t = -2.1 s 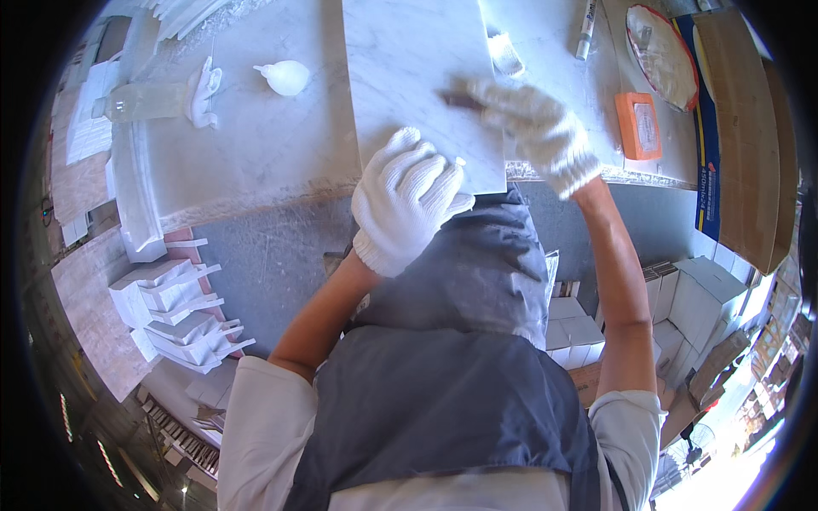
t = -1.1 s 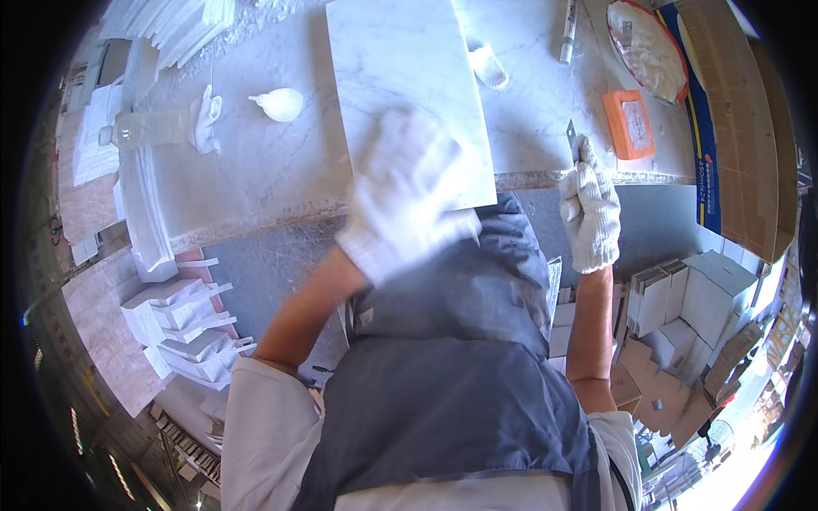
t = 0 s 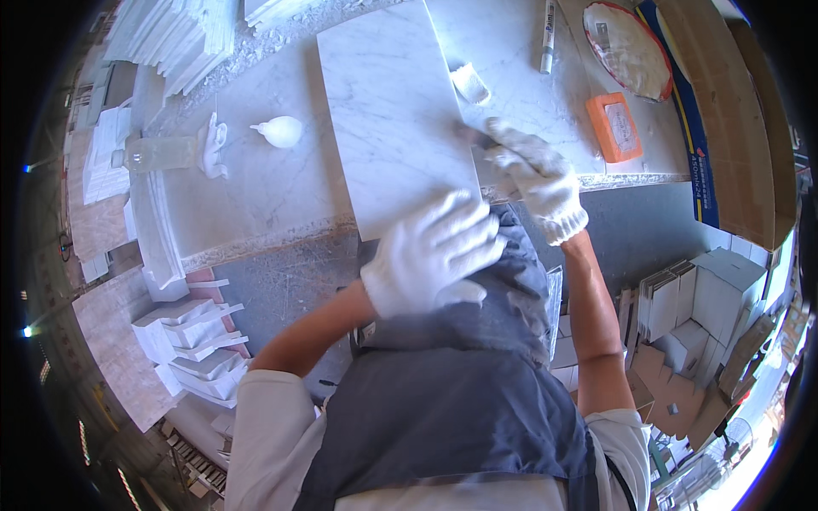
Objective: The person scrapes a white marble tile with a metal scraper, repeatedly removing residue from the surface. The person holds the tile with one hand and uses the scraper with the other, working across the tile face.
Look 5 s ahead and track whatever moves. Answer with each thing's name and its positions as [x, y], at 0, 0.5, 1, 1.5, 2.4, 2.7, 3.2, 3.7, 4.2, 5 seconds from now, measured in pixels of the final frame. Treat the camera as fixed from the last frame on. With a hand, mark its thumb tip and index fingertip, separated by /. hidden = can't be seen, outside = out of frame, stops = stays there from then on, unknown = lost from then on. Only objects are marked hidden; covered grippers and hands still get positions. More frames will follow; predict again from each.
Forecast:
metal scraper blade: [476, 137] [440, 148] [548, 180] [563, 167] [556, 157] [556, 158] [554, 147] [513, 102] [513, 101] [486, 127]
small white sanding pad: [470, 84] [470, 84] [477, 82] [484, 80] [445, 140] [452, 149] [417, 112] [395, 25] [421, 22] [490, 18]
left hand: [484, 300]/[499, 238] [451, 270]/[457, 241] [496, 118]/[477, 86] [455, 91]/[458, 84] [432, 143]/[434, 130] [435, 156]/[434, 131] [415, 138]/[410, 138] [383, 26]/[385, 25] [411, 28]/[418, 25] [458, 127]/[460, 112]
right hand: [502, 154]/[491, 124] [467, 158]/[452, 134] [565, 200]/[562, 172] [577, 190]/[575, 167] [570, 180]/[566, 158] [566, 182]/[566, 158] [567, 170]/[567, 145] [530, 134]/[530, 103] [528, 137]/[530, 104] [520, 157]/[505, 117]

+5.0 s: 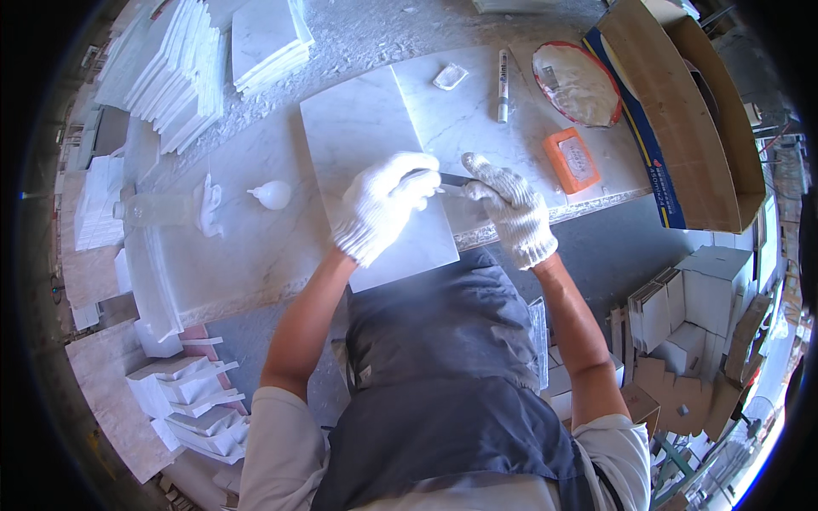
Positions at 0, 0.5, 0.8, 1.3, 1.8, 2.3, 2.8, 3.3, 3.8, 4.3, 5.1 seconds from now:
metal scraper blade: [454, 180] [406, 204] [407, 203] [410, 192] [454, 204] [508, 196] [494, 204] [495, 206] [494, 207] [489, 215] hidden
metal scraper blade: [548, 79] [506, 114] [479, 137] [434, 177] [486, 187] [492, 202] [514, 200] [513, 204] [501, 216] [515, 214] [521, 211]
left hand: [429, 183]/[430, 169] [376, 210]/[376, 198] [376, 208]/[376, 191] [392, 197]/[389, 184] [429, 204]/[431, 190] [480, 203]/[479, 195] [478, 212]/[475, 190] [478, 212]/[473, 184] [469, 220]/[473, 209] [474, 222]/[463, 214] [452, 228]/[462, 212]
right hand: [487, 203]/[469, 168] [540, 78]/[540, 47] [571, 72]/[569, 67] [457, 191]/[464, 180] [503, 211]/[506, 184] [497, 236]/[499, 204] [507, 227]/[510, 204] [512, 230]/[516, 204] [513, 242]/[510, 215] [515, 239]/[511, 215] [512, 244]/[507, 218]

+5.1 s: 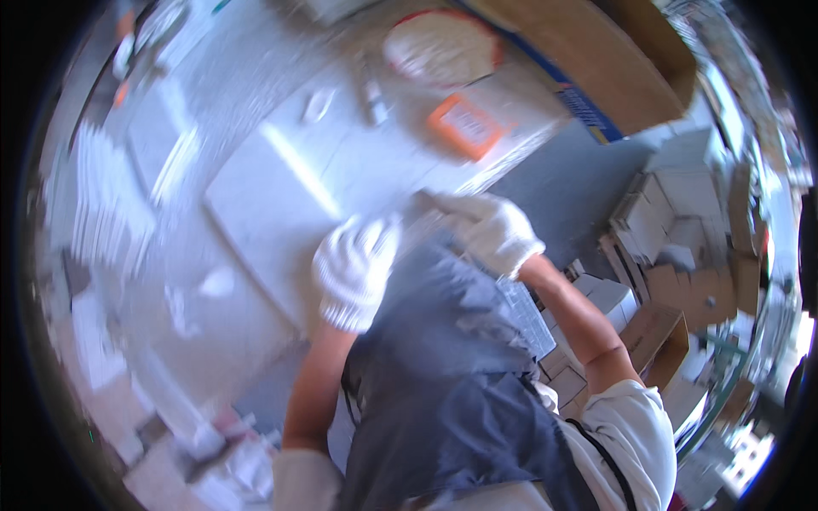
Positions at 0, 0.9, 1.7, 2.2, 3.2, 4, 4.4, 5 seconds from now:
metal scraper blade: hidden hidden [393, 216] [364, 214] [314, 212] [305, 206] [300, 200] [297, 196]
metal scraper blade: [432, 202] [409, 209] [416, 221] [403, 159] [381, 163] [377, 156] [375, 149] [375, 146]
left hand: [381, 244]/[382, 226] [374, 231]/[381, 222] [388, 240]/[395, 213] [303, 241]/[296, 231] [302, 237]/[296, 226] [287, 229]/[276, 212] [288, 222]/[277, 206] [284, 217]/[275, 201]
right hand: [440, 237]/[425, 213] [430, 223]/[420, 197] [434, 225]/[415, 202] [417, 184]/[416, 154] [397, 190]/[389, 160] [388, 183]/[385, 152] [385, 177]/[383, 148] [389, 172]/[384, 132]

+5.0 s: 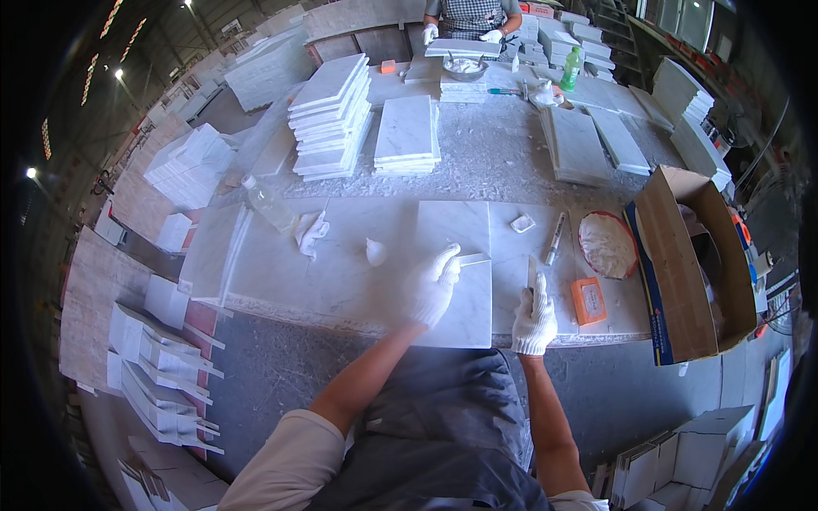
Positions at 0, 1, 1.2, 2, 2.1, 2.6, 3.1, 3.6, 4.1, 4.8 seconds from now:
metal scraper blade: [470, 259] [510, 264] [573, 247] hidden hidden hidden hidden hidden hidden hidden
metal scraper blade: [532, 273] [546, 319] [571, 337] [529, 308] [517, 322] [557, 330] [575, 321] [566, 327] [555, 333] [543, 331]
left hand: [453, 263]/[455, 250] [484, 259]/[488, 245] [554, 240]/[560, 227] [534, 312]/[529, 315] [519, 322]/[514, 323] [476, 279]/[481, 244] [486, 351]/[487, 341] [470, 396]/[481, 389] [480, 422]/[496, 418] [489, 432]/[514, 430]
right hand: [527, 294]/[542, 270] [540, 340]/[559, 324] [561, 354]/[580, 343] [522, 337]/[533, 320] [511, 349]/[509, 336] [539, 345]/[537, 339] [555, 332]/[550, 327] [542, 342]/[544, 334] [530, 342]/[526, 335] [525, 342]/[518, 338]

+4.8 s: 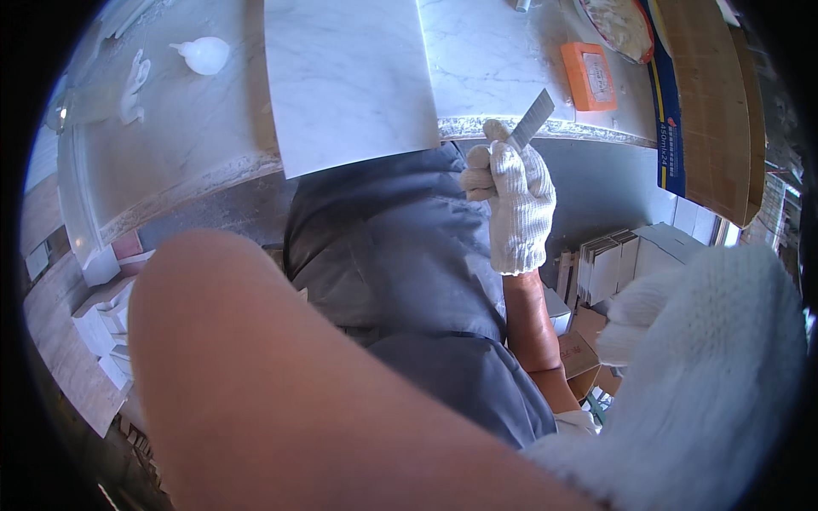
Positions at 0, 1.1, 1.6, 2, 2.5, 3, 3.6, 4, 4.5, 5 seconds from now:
white marble tile: [350, 64] [350, 64] [350, 64] [350, 64] [350, 64] [350, 64] [350, 64] [341, 33] stops
metal scraper blade: [532, 120] [538, 86] [518, 92] [552, 131] [537, 124] [527, 79] [486, 86] [426, 100] [517, 47] [509, 48]
left hand: [487, 384]/[524, 349] [524, 169]/[508, 143] unknown
right hand: [504, 140]/[485, 127] [506, 112]/[506, 92] [490, 118]/[477, 105] [527, 154]/[509, 139] [512, 150]/[497, 139] [502, 100]/[481, 93] [477, 116]/[455, 106] [436, 124]/[427, 108] [506, 76]/[505, 62] [508, 71]/[512, 46]

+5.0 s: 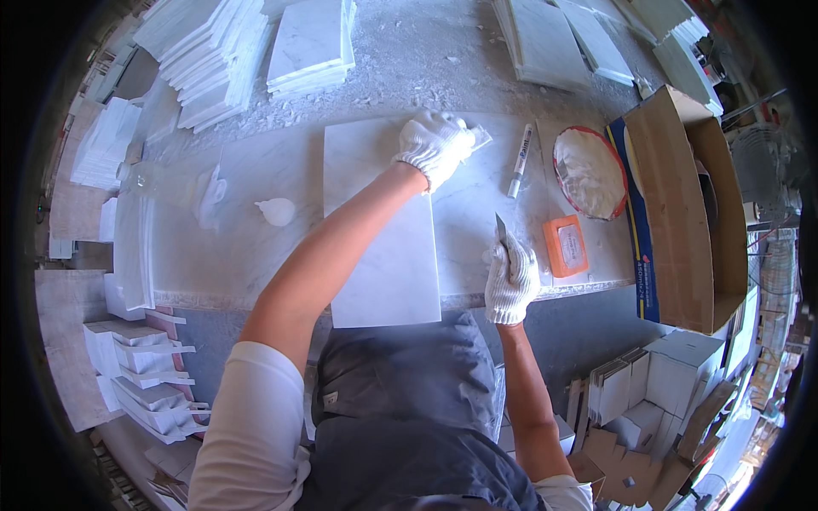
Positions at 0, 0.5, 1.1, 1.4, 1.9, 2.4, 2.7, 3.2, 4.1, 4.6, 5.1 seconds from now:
white marble tile: [381, 220] [381, 220] [381, 220] [381, 220] [381, 220] [381, 220] [381, 220] [380, 219] [367, 229] [290, 135] [201, 20]
metal scraper blade: [501, 230] [499, 230] [496, 226] [495, 227] [511, 232] [511, 245] [504, 282] [428, 292] [422, 306] [450, 239] hidden
small white sanding pad: [476, 138] [413, 203] [410, 208] [414, 222] [475, 195] stops
left hand: [468, 145]/[464, 139] [401, 210]/[408, 197] [392, 206]/[400, 199] [404, 219]/[406, 210] [456, 199]/[455, 166] [441, 363]/[467, 309] [361, 319]/[357, 300] [344, 298]/[325, 278] [336, 273]/[339, 272] [221, 182]/[234, 169] [157, 42]/[170, 36]
right hand: [500, 249]/[503, 228] [495, 247]/[499, 233] [495, 246]/[500, 231] [493, 248]/[500, 228] [504, 252]/[509, 230] [511, 254]/[512, 243] [495, 304]/[484, 293] [432, 318]/[435, 294] [423, 330]/[419, 322] [441, 263]/[441, 250] [384, 238]/[384, 225]

